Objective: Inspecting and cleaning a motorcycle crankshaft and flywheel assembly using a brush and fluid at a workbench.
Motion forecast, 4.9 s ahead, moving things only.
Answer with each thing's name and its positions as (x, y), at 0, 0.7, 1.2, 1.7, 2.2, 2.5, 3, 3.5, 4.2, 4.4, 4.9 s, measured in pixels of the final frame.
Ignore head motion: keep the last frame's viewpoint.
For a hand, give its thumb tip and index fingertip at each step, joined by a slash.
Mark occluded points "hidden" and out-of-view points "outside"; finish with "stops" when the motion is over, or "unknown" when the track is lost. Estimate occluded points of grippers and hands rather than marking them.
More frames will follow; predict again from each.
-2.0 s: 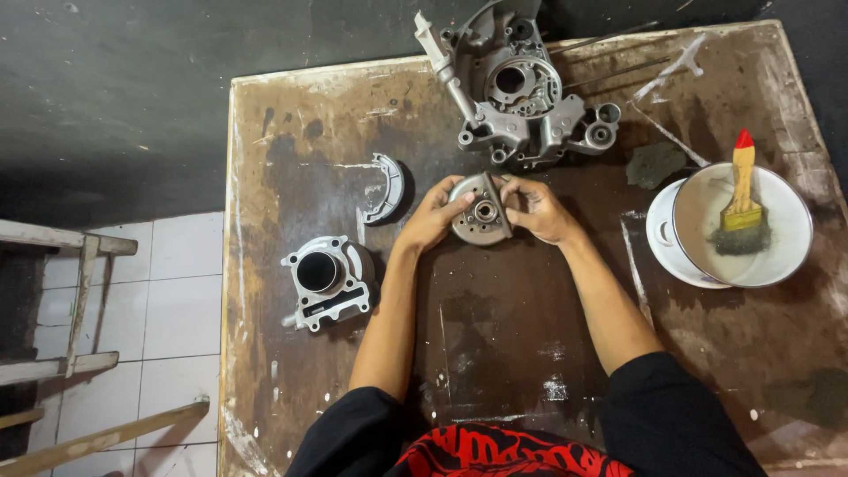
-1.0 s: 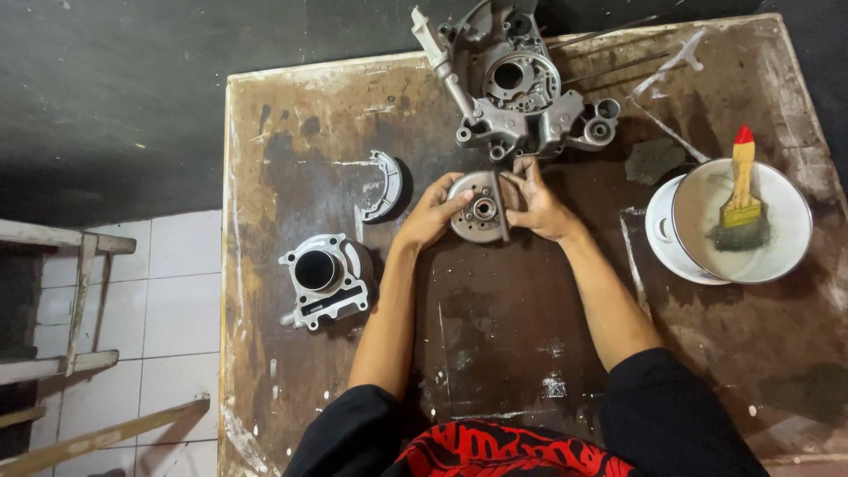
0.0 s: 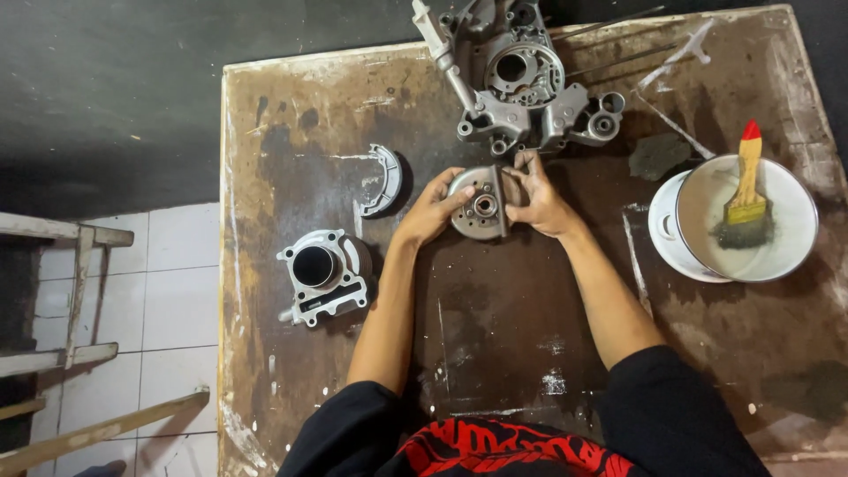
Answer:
short metal rod: (500, 201) (500, 191) (499, 202) (496, 184) (497, 194) (498, 196) (500, 200) (499, 191) stops
right hand: (502, 212)/(514, 163) (501, 202)/(507, 159) (500, 211)/(508, 163) (503, 197)/(511, 173) (503, 201)/(507, 194) (500, 208)/(505, 187) (503, 208)/(524, 151) (501, 206)/(513, 162) (504, 208)/(503, 162) (503, 206)/(513, 167) (501, 209)/(507, 195)

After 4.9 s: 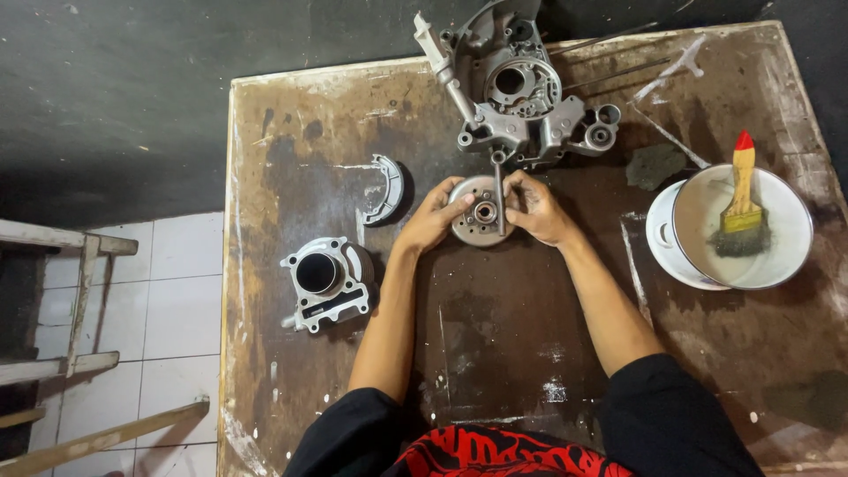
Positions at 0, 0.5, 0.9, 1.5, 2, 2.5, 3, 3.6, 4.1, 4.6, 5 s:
right hand: (501, 216)/(507, 203) (503, 212)/(513, 166) (503, 213)/(494, 175) (504, 212)/(494, 175) (505, 209)/(504, 173) (504, 215)/(510, 206) (508, 219)/(504, 168) (504, 223)/(493, 180) (503, 216)/(495, 176) (501, 207)/(507, 196) (504, 213)/(508, 207)

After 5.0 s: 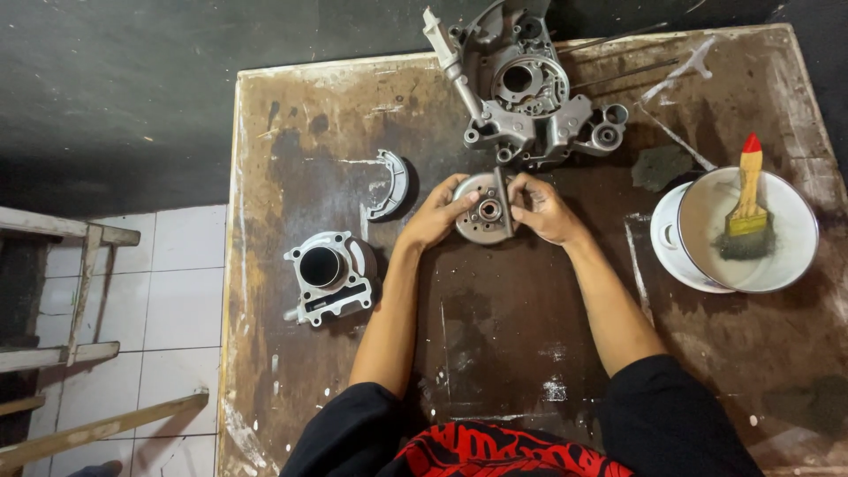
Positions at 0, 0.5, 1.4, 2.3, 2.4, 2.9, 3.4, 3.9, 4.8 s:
right hand: (507, 212)/(511, 205) (509, 213)/(515, 170) (505, 223)/(492, 175) (503, 216)/(494, 172) (504, 207)/(494, 170) (503, 217)/(494, 175) (501, 206)/(495, 174) (503, 219)/(492, 179) (500, 224)/(503, 179)

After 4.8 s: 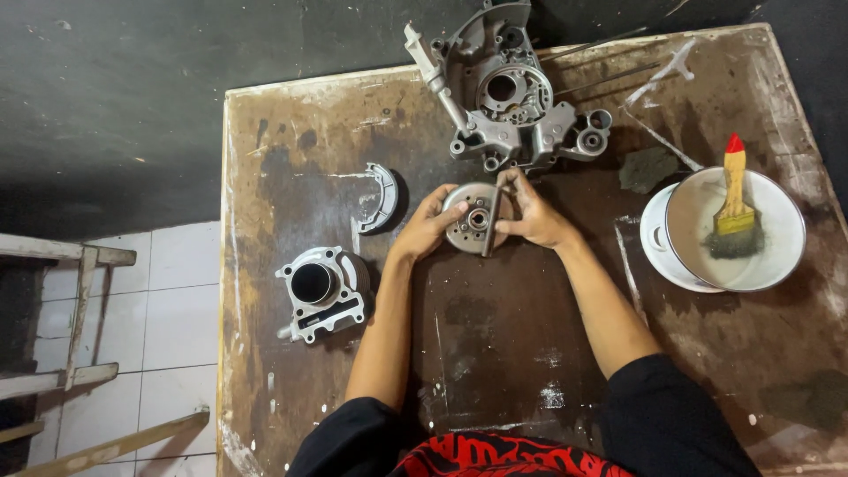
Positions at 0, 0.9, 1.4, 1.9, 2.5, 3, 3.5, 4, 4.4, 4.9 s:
short metal rod: (492, 221) (495, 217) (493, 209) (493, 207) (491, 202) (495, 216) (488, 196) (493, 214) (488, 209) (486, 209)
right hand: (493, 229)/(494, 185) (497, 223)/(499, 211) (496, 217)/(505, 174) (496, 219)/(508, 169) (494, 214)/(506, 172) (493, 221)/(503, 178) (489, 206)/(497, 195) (493, 213)/(496, 212) (491, 213)/(485, 207) (494, 213)/(493, 208)

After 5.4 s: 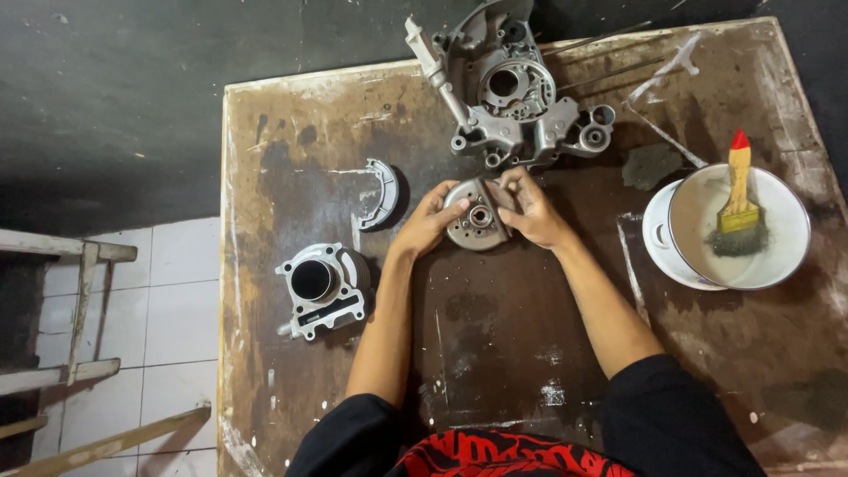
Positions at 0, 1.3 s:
right hand: (495, 216)/(501, 194) (496, 215)/(508, 177)

